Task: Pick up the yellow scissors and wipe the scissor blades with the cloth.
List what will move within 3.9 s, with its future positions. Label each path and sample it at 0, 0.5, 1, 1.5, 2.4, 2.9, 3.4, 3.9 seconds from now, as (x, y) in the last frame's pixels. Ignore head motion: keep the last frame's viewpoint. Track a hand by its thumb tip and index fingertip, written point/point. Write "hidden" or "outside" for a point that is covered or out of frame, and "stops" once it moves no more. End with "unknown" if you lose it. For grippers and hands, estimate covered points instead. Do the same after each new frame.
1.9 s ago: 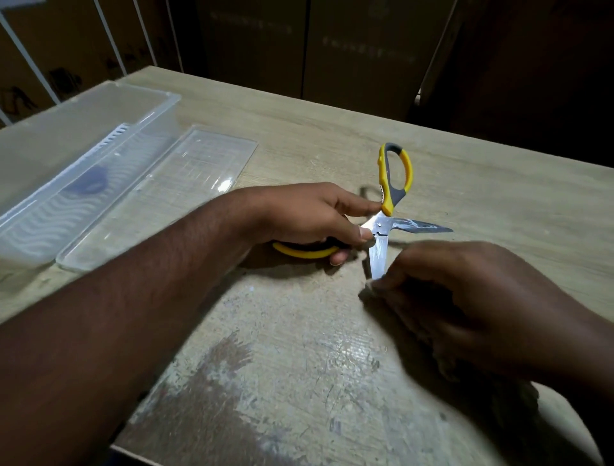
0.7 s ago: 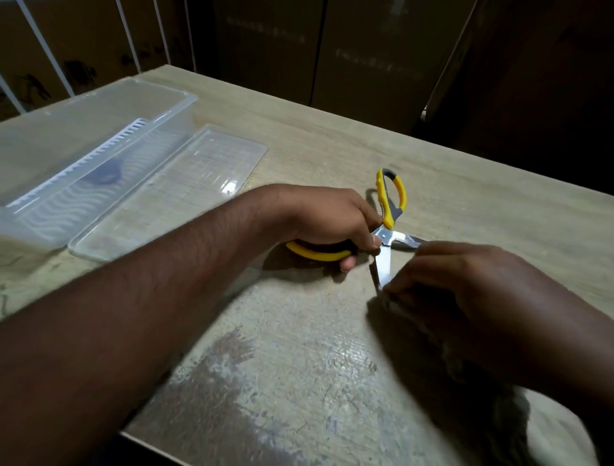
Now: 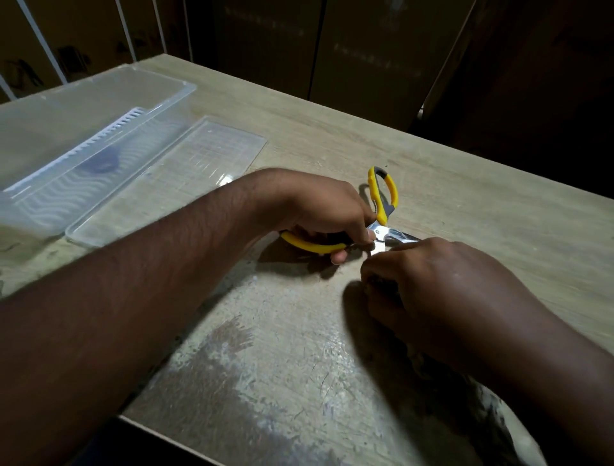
grey cloth rag: (446, 377) (448, 342) (445, 350) (433, 337) (454, 380) (447, 368) (439, 376) (432, 372)
left hand: (371, 233)/(369, 240) (369, 234)/(369, 237) (366, 234)/(379, 232) (366, 236)/(384, 217) (359, 236)/(380, 207) stops
right hand: (362, 273)/(371, 281) (407, 264)/(398, 244) (388, 261)/(380, 258) (406, 263)/(392, 242) (389, 304)/(381, 304) (389, 289)/(382, 288) (383, 310)/(370, 298) (384, 298)/(382, 293)

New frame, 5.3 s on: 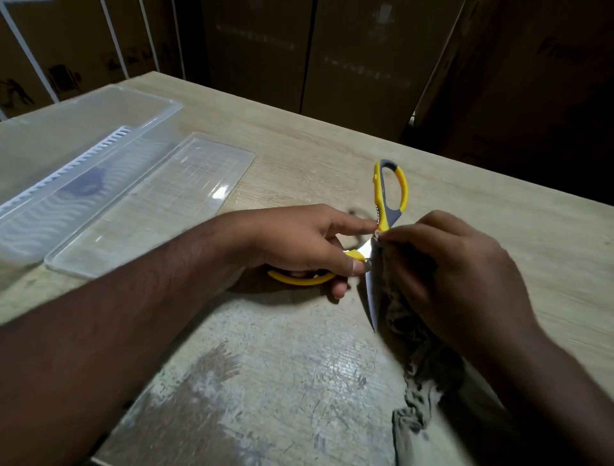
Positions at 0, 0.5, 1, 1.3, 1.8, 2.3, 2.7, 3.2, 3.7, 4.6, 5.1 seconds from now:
yellow and grey scissors: (371, 246) (370, 245) (371, 232) (373, 239) (369, 241) (371, 242) (375, 244) (374, 242) (376, 248) (378, 249) (369, 250)
grey cloth rag: (420, 351) (426, 350) (426, 336) (421, 338) (400, 332) (392, 339) (397, 336) (396, 342) (404, 332) (417, 328) (413, 343)
left hand: (362, 266)/(379, 223) (360, 268)/(388, 233) (365, 250)/(379, 211) (364, 264)/(375, 231) (368, 257)/(377, 229) (368, 258)/(381, 230) (372, 259)/(386, 231) (371, 259)/(383, 231) (372, 259)/(386, 246) (369, 263)/(386, 242) (363, 264)/(386, 252)
right hand: (391, 249)/(384, 235) (386, 248)/(370, 234) (416, 257)/(406, 239) (398, 268)/(391, 244) (391, 251)/(392, 238) (381, 250)/(384, 252) (396, 241)/(395, 243) (393, 245)/(391, 243) (399, 243)/(400, 246) (409, 243)/(400, 230) (383, 249)/(374, 240)

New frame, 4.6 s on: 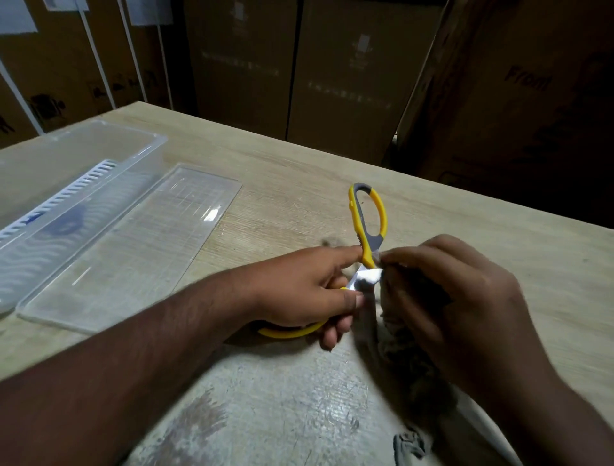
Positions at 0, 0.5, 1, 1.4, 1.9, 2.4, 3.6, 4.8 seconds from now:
grey cloth rag: (408, 365) (405, 381) (415, 383) (402, 380) (418, 374) (408, 361) (406, 342) (410, 344)
left hand: (357, 295)/(374, 272) (351, 295)/(374, 282) (358, 301)/(369, 279) (354, 297)/(364, 277) (357, 295)/(363, 288) (357, 297)/(363, 289) (357, 286)/(357, 280) (361, 288)/(359, 284)
right hand: (396, 276)/(386, 263) (371, 282)/(361, 272) (390, 290)/(373, 287) (371, 298)/(367, 282) (402, 281)/(399, 278) (408, 277)/(401, 273) (399, 275)/(398, 269) (400, 273)/(404, 255)

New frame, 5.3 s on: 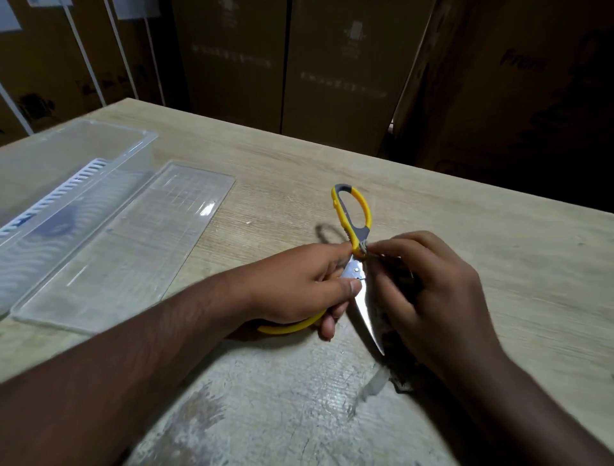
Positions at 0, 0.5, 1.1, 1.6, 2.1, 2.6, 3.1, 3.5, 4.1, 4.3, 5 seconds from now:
grey cloth rag: (403, 351) (412, 335) (451, 327) (452, 324) (446, 326) (442, 383) (442, 387) (453, 399) (403, 362) (413, 369) (443, 355)
left hand: (356, 279)/(359, 274) (358, 282)/(347, 287) (356, 283)/(346, 289) (355, 278)/(347, 284) (350, 285)/(349, 286) (343, 288)/(349, 284) (345, 287)/(356, 275) (346, 284)/(363, 249) (349, 294)/(376, 254) (350, 293)/(376, 252) (351, 293)/(363, 242)
right hand: (378, 263)/(373, 253) (396, 254)/(391, 253) (435, 249)/(429, 251) (444, 252)/(447, 237) (434, 251)/(429, 235) (384, 319)/(366, 316) (379, 335)/(370, 333) (385, 326)/(378, 327) (369, 266)/(366, 261) (376, 268)/(372, 267) (420, 259)/(420, 258)

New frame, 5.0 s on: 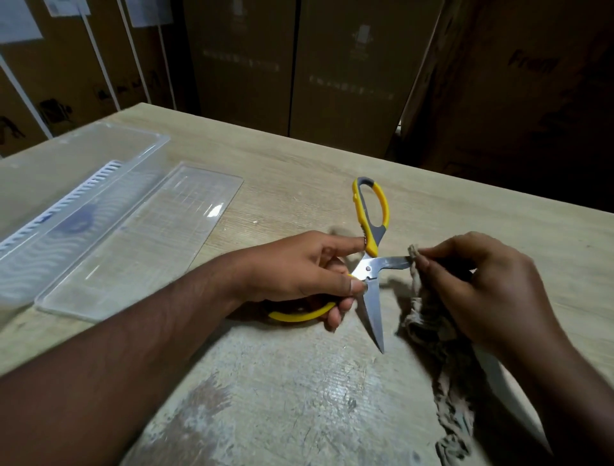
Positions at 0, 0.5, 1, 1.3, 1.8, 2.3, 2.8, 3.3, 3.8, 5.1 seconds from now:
yellow and grey scissors: (368, 268) (369, 262) (366, 259) (364, 260) (366, 264) (364, 261) (367, 264) (367, 262) (370, 249) (338, 221)
grey cloth rag: (443, 351) (448, 312) (386, 317) (385, 313) (398, 324) (395, 336) (422, 359) (437, 329) (450, 284) (326, 358)
left hand: (353, 289)/(366, 240) (357, 284)/(370, 233) (355, 280)/(370, 233) (362, 280)/(383, 230) (357, 282)/(377, 233) (357, 283)/(377, 236) (356, 284)/(371, 239) (358, 281)/(377, 237) (358, 266)/(383, 256) (324, 181)/(322, 203)
right hand: (422, 257)/(421, 256) (470, 227)/(477, 210) (384, 266)/(388, 257) (382, 257)/(387, 248) (393, 279)/(388, 264) (389, 280)/(374, 255) (421, 278)/(410, 260) (450, 263)/(445, 244) (463, 237)/(459, 228) (337, 303)/(340, 281)

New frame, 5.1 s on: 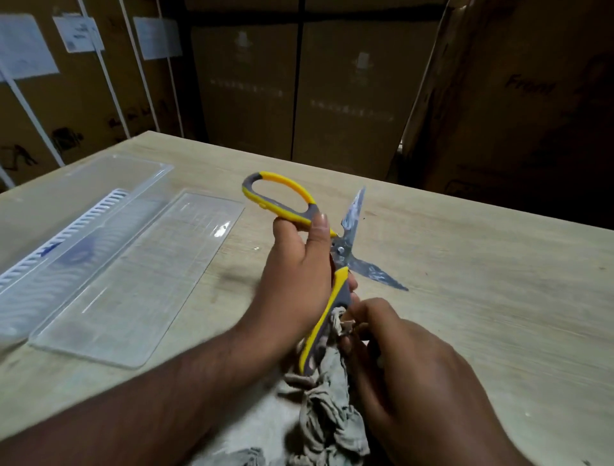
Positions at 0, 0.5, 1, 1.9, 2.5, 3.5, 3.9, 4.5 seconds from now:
yellow and grey scissors: (340, 251) (340, 295) (342, 300) (344, 303) (346, 305) (345, 306) (344, 310) (348, 316)
grey cloth rag: (328, 404) (388, 387) (444, 371) (370, 396) (403, 410) (392, 397) (388, 403) (408, 405)
left hand: (324, 212)/(323, 232) (351, 253)/(341, 272) (352, 265)/(348, 280) (353, 268)/(353, 286) (356, 269)/(348, 291) (361, 271)/(343, 294) (361, 274)/(344, 298) (366, 283)/(347, 297)

